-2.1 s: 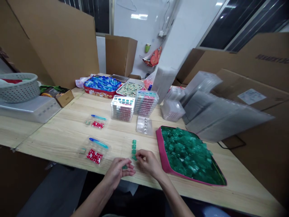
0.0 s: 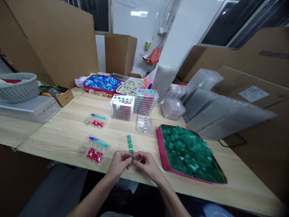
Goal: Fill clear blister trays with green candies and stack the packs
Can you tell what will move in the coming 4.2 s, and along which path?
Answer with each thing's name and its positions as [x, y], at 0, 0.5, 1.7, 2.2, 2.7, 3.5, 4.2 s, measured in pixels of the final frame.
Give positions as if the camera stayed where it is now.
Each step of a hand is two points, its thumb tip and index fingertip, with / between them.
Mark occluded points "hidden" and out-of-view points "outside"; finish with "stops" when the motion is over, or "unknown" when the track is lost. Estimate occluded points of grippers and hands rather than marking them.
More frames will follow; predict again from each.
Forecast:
clear blister tray for green candies: [126, 147] [126, 147] [126, 157] [115, 161] [87, 150] [91, 148] [115, 101]
clear tray with blue pen and red dotted item: [94, 151] [94, 151] [94, 151] [94, 151] [94, 151] [95, 151] [118, 106]
green square candy: hidden hidden [131, 160] [120, 159] [93, 144] [92, 143] [113, 102]
green square candy: [132, 159] hidden [130, 165] [116, 161] [89, 142] [87, 141] [107, 101]
left hand: [135, 159]/[133, 156] [134, 155]/[135, 158] [129, 180]/[133, 173] [111, 165]/[116, 158] [86, 136]/[87, 137] [88, 140]/[87, 136] [104, 101]/[107, 100]
right hand: [133, 160]/[132, 160] [136, 157]/[134, 158] [137, 157]/[132, 158] [136, 155]/[131, 150] [105, 145]/[106, 142] [103, 162]/[108, 141] [129, 107]/[131, 100]

